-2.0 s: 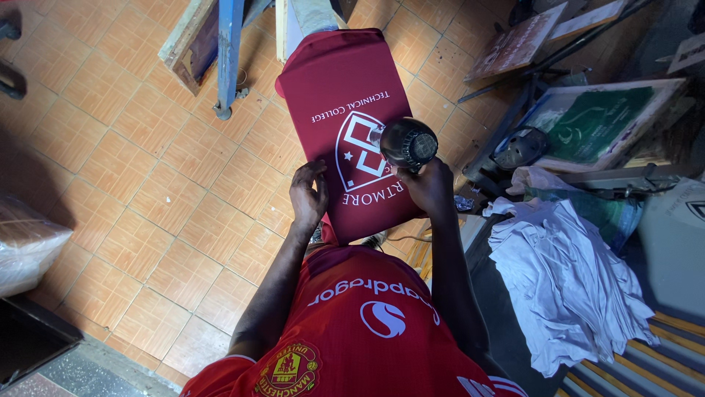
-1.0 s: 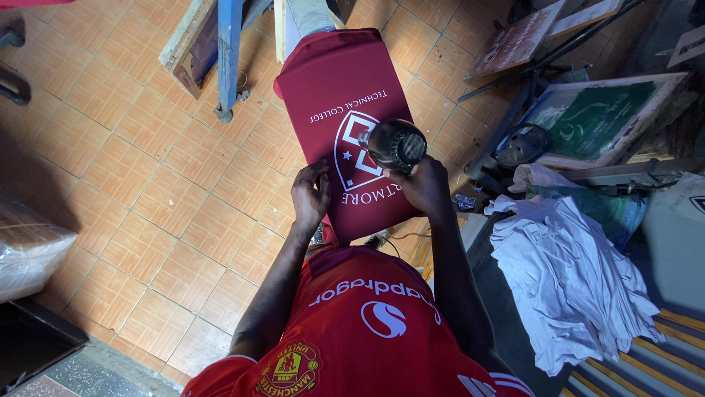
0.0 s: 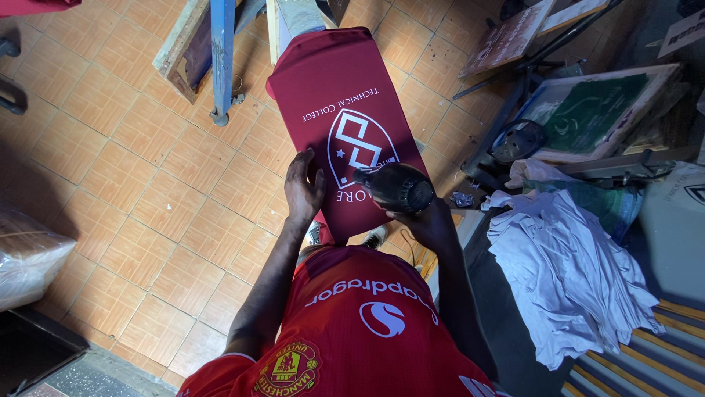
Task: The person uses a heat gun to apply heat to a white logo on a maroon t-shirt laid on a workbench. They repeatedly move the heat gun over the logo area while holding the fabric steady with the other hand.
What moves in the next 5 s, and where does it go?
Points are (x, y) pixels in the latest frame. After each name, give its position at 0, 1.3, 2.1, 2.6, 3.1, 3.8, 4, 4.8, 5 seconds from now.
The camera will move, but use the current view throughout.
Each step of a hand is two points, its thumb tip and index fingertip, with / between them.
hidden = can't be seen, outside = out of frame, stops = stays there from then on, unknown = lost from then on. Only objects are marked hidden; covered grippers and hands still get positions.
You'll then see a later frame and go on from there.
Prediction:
black heat gun: (399, 187) (361, 149) (333, 102) (387, 82) (403, 74) (359, 85) (330, 99) (360, 128) (365, 151)
left hand: (320, 172)/(314, 153) (302, 181)/(297, 170) (306, 162)/(293, 147) (307, 160)/(298, 150) (307, 161)/(299, 151) (308, 160)/(299, 148) (307, 160)/(298, 148) (289, 155)/(294, 152) (288, 158)/(294, 157)
right hand: (383, 213)/(400, 199) (353, 181)/(365, 184) (327, 134)/(337, 129) (369, 115)/(379, 113) (382, 106)/(391, 105) (352, 117)/(359, 111) (334, 127)/(338, 123) (362, 158)/(368, 156) (366, 179)/(378, 179)

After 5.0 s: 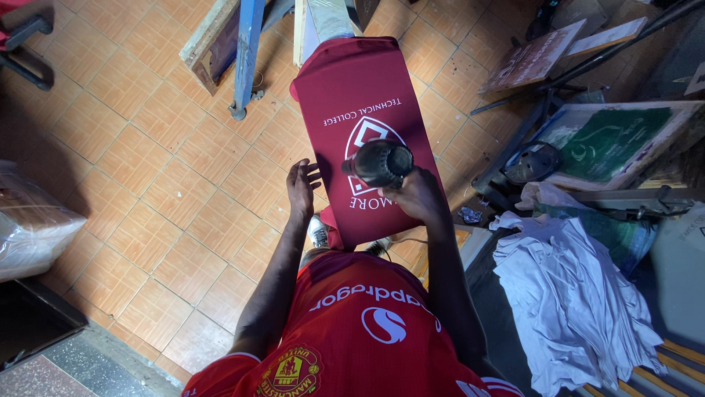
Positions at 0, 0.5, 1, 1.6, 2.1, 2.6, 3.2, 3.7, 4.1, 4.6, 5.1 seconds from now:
black heat gun: (381, 163) (404, 200) (385, 222) (467, 208) (465, 191) (470, 197) (479, 177) (449, 111) (437, 92) (430, 85) (408, 98)
left hand: (303, 161)/(308, 160) (306, 164)/(311, 164) (319, 182)/(310, 171) (328, 187)/(322, 177) (340, 185)/(332, 175) (348, 182)/(338, 170) (359, 182)/(356, 162) (359, 182)/(357, 169) stops
right hand: (379, 192)/(391, 192) (398, 229)/(409, 214) (387, 245)/(397, 239) (451, 233)/(464, 216) (454, 209)/(468, 231) (452, 212)/(463, 222) (453, 192)/(469, 203) (429, 141)/(438, 142) (418, 124)/(425, 123) (413, 119)/(422, 119) (391, 137)/(400, 127)

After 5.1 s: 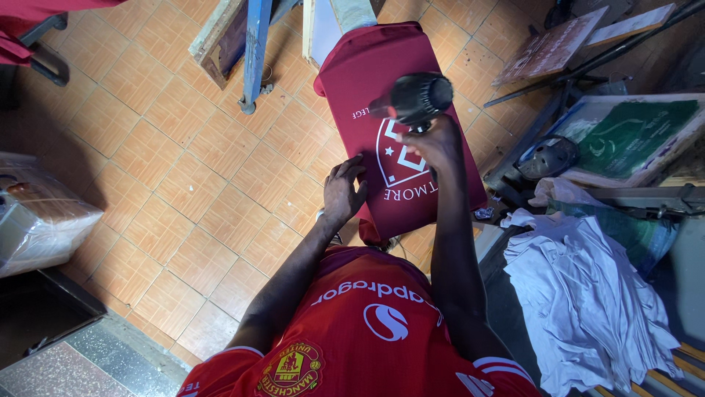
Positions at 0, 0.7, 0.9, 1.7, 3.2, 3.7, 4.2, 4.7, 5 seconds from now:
black heat gun: (419, 98) (399, 103) (434, 94) (447, 103) (495, 175) (470, 171) (444, 149) (429, 119) (454, 119)
right hand: (401, 138)/(410, 127) (396, 133)/(404, 128) (424, 128)/(429, 120) (423, 137)/(435, 133) (468, 190)/(490, 183) (447, 195)/(460, 187) (428, 174)/(442, 168) (418, 146)/(431, 146) (444, 151)/(452, 143)

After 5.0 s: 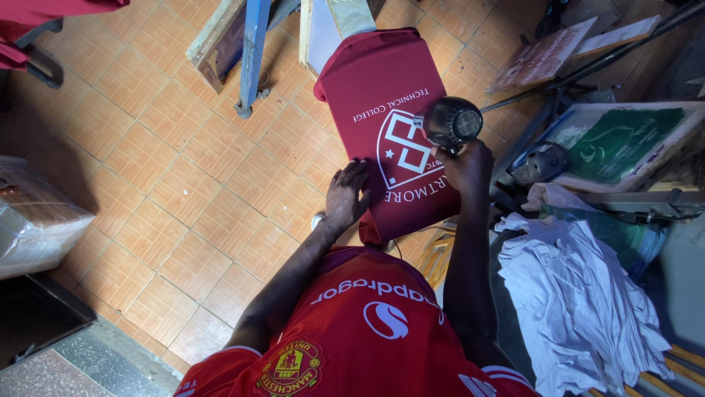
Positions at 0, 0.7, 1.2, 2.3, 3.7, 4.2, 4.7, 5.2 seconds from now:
black heat gun: (451, 124) (476, 143) (481, 184) (425, 187) (477, 78) (420, 101) (468, 127) (494, 178)
left hand: (370, 193)/(368, 174) (370, 189)/(368, 175) (374, 184)/(371, 167) (365, 183)/(360, 159) (370, 190)/(366, 168) (370, 189)/(370, 165) (372, 185)/(368, 159) (378, 187)/(374, 161)
right hand: (440, 155)/(449, 148) (457, 170)/(474, 179) (459, 208)/(480, 200) (411, 213)/(426, 218) (448, 112)/(454, 114) (413, 132)/(417, 128) (453, 156)/(462, 152) (461, 197)/(485, 183)

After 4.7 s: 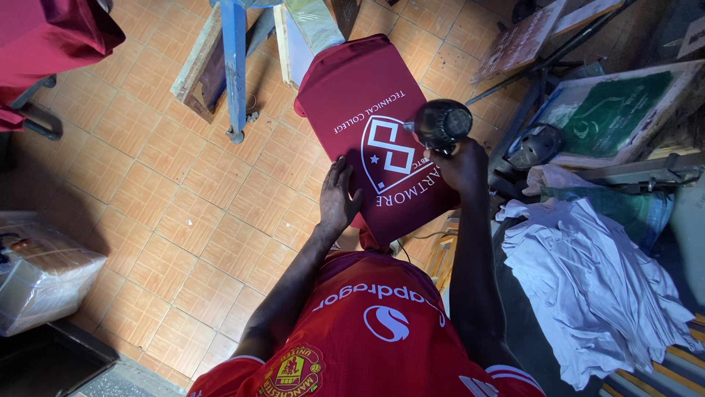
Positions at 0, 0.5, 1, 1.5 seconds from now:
black heat gun: (442, 124) (472, 170) (474, 185) (407, 212)
right hand: (432, 154)/(440, 149) (442, 194)/(466, 177) (451, 209)/(474, 204) (401, 240)/(417, 227)

